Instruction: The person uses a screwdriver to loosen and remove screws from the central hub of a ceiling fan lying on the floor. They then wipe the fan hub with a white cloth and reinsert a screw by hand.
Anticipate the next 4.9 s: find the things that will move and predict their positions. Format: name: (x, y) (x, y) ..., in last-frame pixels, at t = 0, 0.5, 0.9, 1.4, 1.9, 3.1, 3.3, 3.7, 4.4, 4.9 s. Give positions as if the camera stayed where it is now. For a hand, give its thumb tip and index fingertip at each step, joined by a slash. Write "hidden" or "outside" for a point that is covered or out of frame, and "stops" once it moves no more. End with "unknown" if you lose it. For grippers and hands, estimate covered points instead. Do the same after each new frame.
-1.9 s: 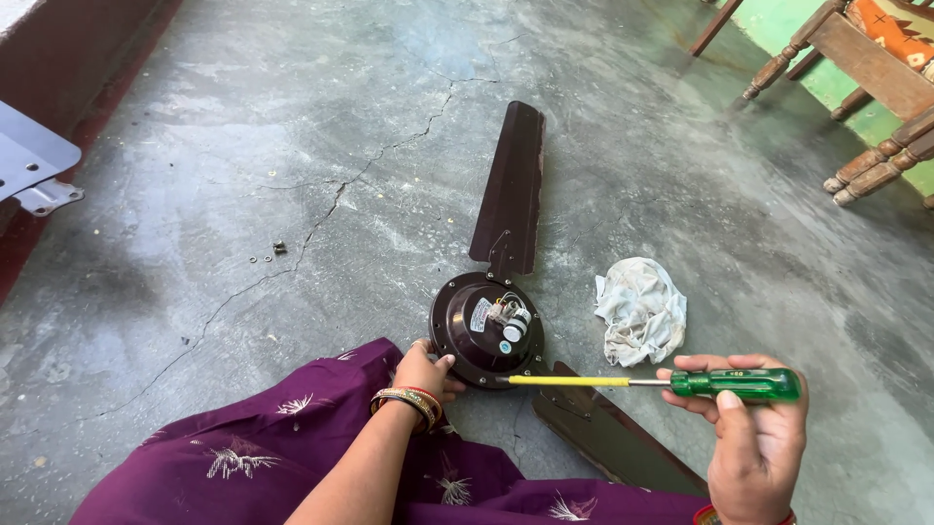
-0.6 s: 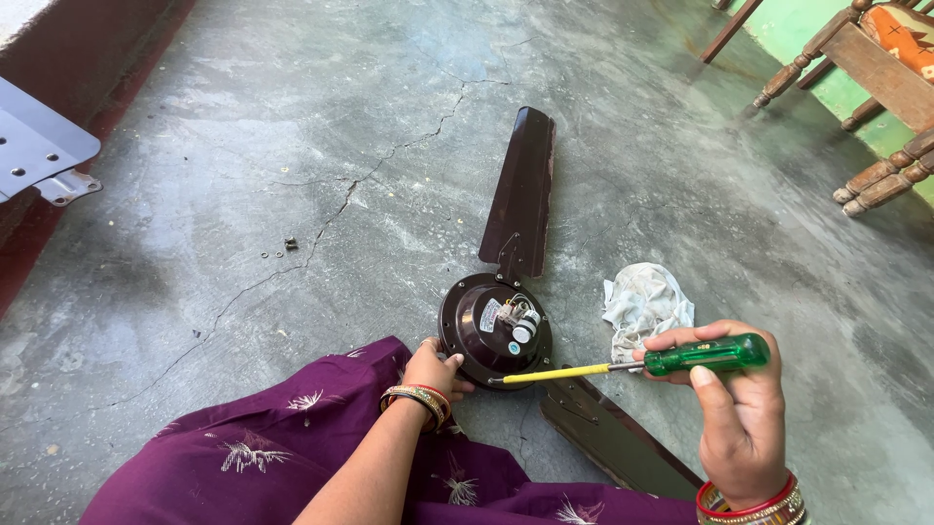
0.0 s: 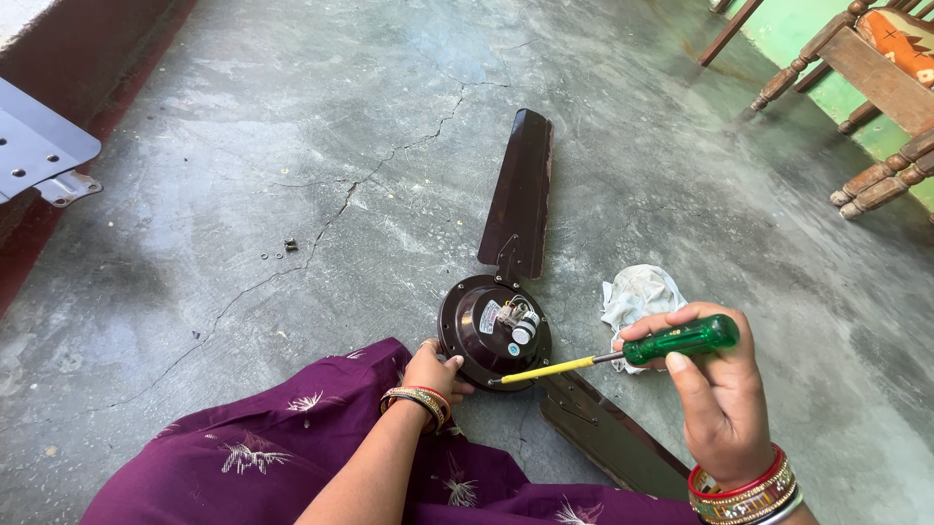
green-handled screwdriver with yellow shaft: (609, 357) (601, 352) (598, 346) (585, 335) (588, 335) (589, 366) (588, 371) (577, 376) (573, 376) (588, 368)
right hand: (678, 350)/(677, 321) (668, 345)/(662, 315) (664, 336)/(660, 303) (627, 326)/(645, 269) (628, 328)/(630, 285) (640, 377)/(657, 355) (638, 391)/(670, 364) (634, 386)/(632, 380) (626, 386)/(631, 375) (613, 391)/(625, 375)

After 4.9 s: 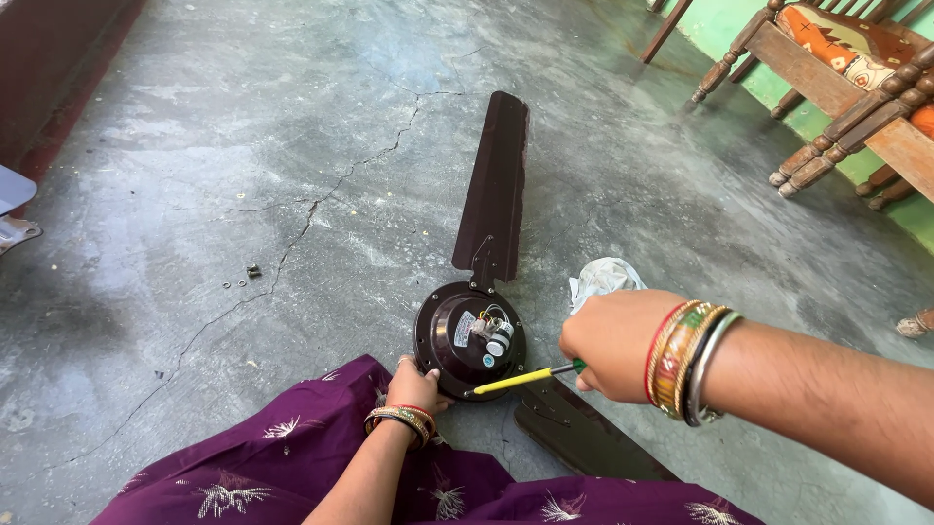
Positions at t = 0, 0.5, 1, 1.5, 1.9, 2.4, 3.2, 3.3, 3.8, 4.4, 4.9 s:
green-handled screwdriver with yellow shaft: (560, 369) (545, 365) (554, 367) (544, 363) (546, 371) (547, 373) (662, 395) (656, 400) (624, 358) (615, 377) (630, 372)
left hand: (437, 370)/(427, 362) (438, 368)/(429, 362) (438, 368)/(428, 362) (436, 369)/(427, 362) (437, 369)/(428, 363) (436, 368)/(426, 363) (439, 359)/(428, 352) (440, 358)/(424, 347) (425, 343)/(409, 330) (450, 355)/(418, 340) (446, 371)/(417, 325)
right hand: (586, 389)/(595, 372) (592, 361)/(591, 353) (612, 375)/(581, 350) (597, 368)/(564, 349) (596, 372)/(583, 364) (579, 387)/(579, 376) (707, 429)/(697, 398) (682, 432)/(673, 402) (648, 410)/(643, 389) (640, 421)/(646, 401) (653, 413)/(661, 397)

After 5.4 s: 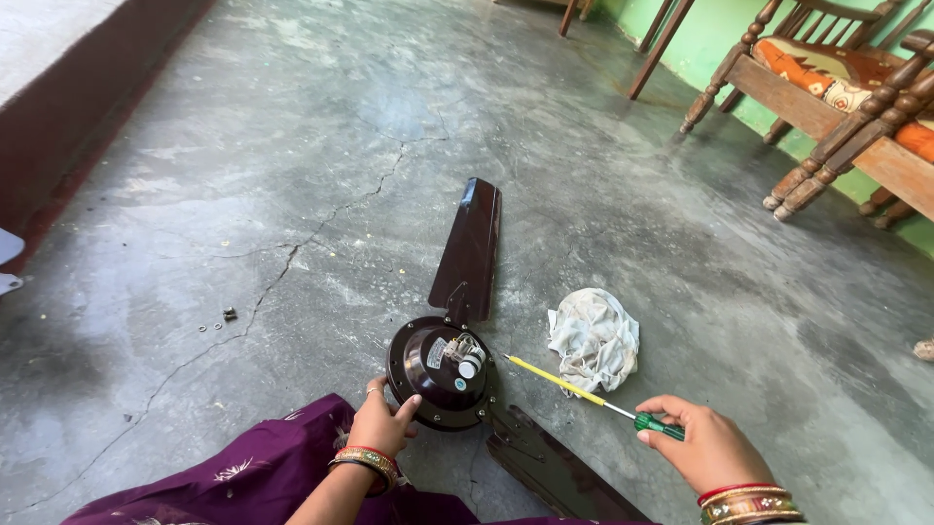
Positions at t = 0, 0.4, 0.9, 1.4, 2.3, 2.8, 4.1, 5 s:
green-handled screwdriver with yellow shaft: (610, 405) (605, 403) (599, 390) (586, 372) (580, 363) (581, 360) (565, 341) (560, 321)
left hand: (416, 400)/(382, 378) (415, 404)/(378, 369) (414, 404)/(378, 369) (414, 404)/(380, 367) (413, 404)/(379, 367) (413, 404)/(379, 368) (415, 399)/(385, 362) (414, 396)/(386, 358)
right hand: (641, 435)/(643, 417) (638, 432)/(641, 412) (634, 418)/(631, 389) (627, 395)/(615, 365) (623, 379)/(609, 359) (623, 374)/(606, 351) (579, 344)/(608, 335) (564, 310)/(598, 297)

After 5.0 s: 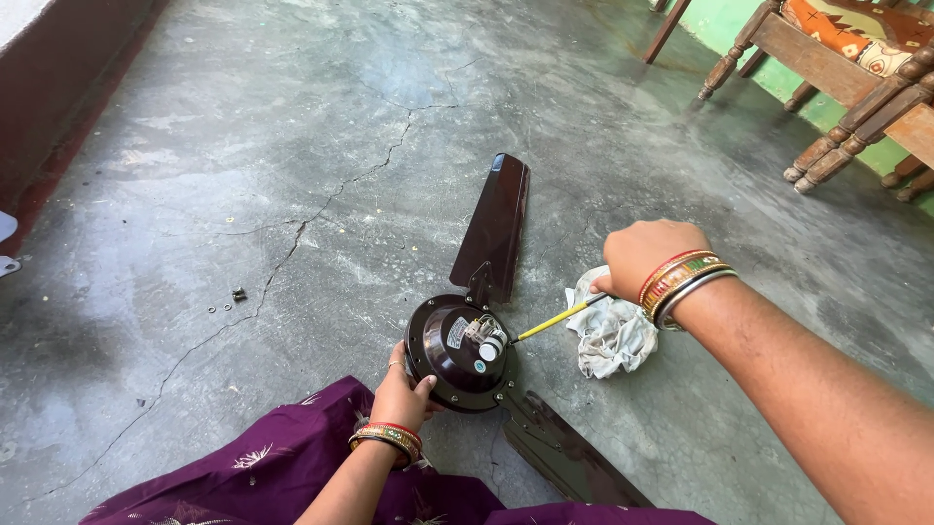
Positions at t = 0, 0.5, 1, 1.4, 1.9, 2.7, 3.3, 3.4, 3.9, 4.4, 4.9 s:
green-handled screwdriver with yellow shaft: (590, 302) (575, 300) (595, 303) (591, 300) (598, 303) (631, 310) (614, 308) (613, 306) (606, 305) (589, 305) (597, 300)
right hand: (595, 290)/(631, 276) (580, 291)/(614, 272) (604, 291)/(640, 281) (597, 292)/(637, 282) (610, 297)/(652, 289) (657, 315)/(665, 294) (641, 313)/(645, 292) (640, 312)/(645, 290) (629, 309)/(636, 289) (598, 299)/(636, 283) (612, 303)/(653, 283)

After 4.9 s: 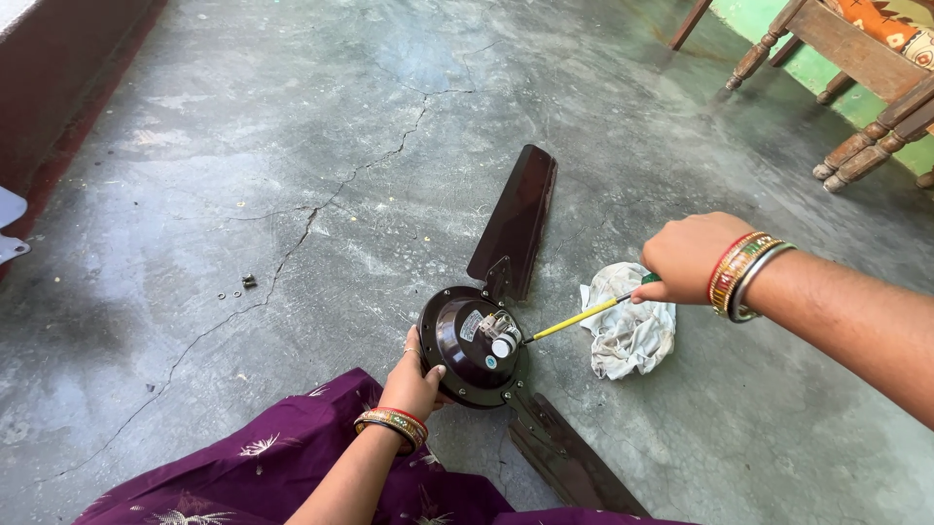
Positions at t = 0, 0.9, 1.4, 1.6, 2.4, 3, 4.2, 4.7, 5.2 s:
green-handled screwdriver with yellow shaft: (619, 299) (622, 297) (626, 301) (626, 303) (632, 323) (631, 321) (631, 305) (636, 309) (635, 300)
right hand: (634, 302)/(678, 283) (654, 298)/(664, 276) (644, 294)/(671, 289) (641, 296)/(667, 290) (654, 318)/(680, 317) (646, 321)/(679, 315) (653, 312)/(674, 290) (672, 294)/(669, 290) (671, 287)/(667, 281)

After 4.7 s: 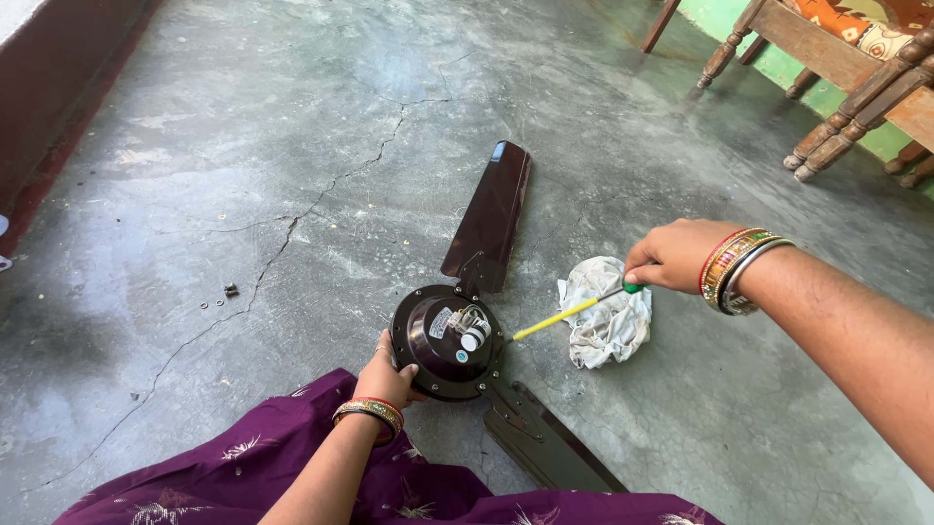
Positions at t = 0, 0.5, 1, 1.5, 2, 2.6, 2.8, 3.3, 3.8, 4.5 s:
green-handled screwdriver with yellow shaft: (600, 298) (597, 288) (594, 289) (586, 294) (588, 292) (587, 294) (585, 294) (587, 290) (579, 283) (574, 285)
left hand: (413, 369)/(383, 326) (414, 368)/(384, 326) (414, 368)/(383, 327) (414, 368)/(384, 325) (415, 366)/(387, 321) (415, 367)/(383, 322) (416, 346)/(379, 307) (411, 361)/(381, 345) (409, 368)/(392, 349) (408, 367)/(392, 347)
right hand: (632, 281)/(631, 277) (629, 274)/(627, 268) (625, 272)/(626, 267) (601, 277)/(636, 276) (600, 289)/(632, 271) (611, 301)/(621, 272) (603, 296)/(621, 269) (598, 291)/(630, 269) (588, 288)/(625, 261) (598, 269)/(608, 259)

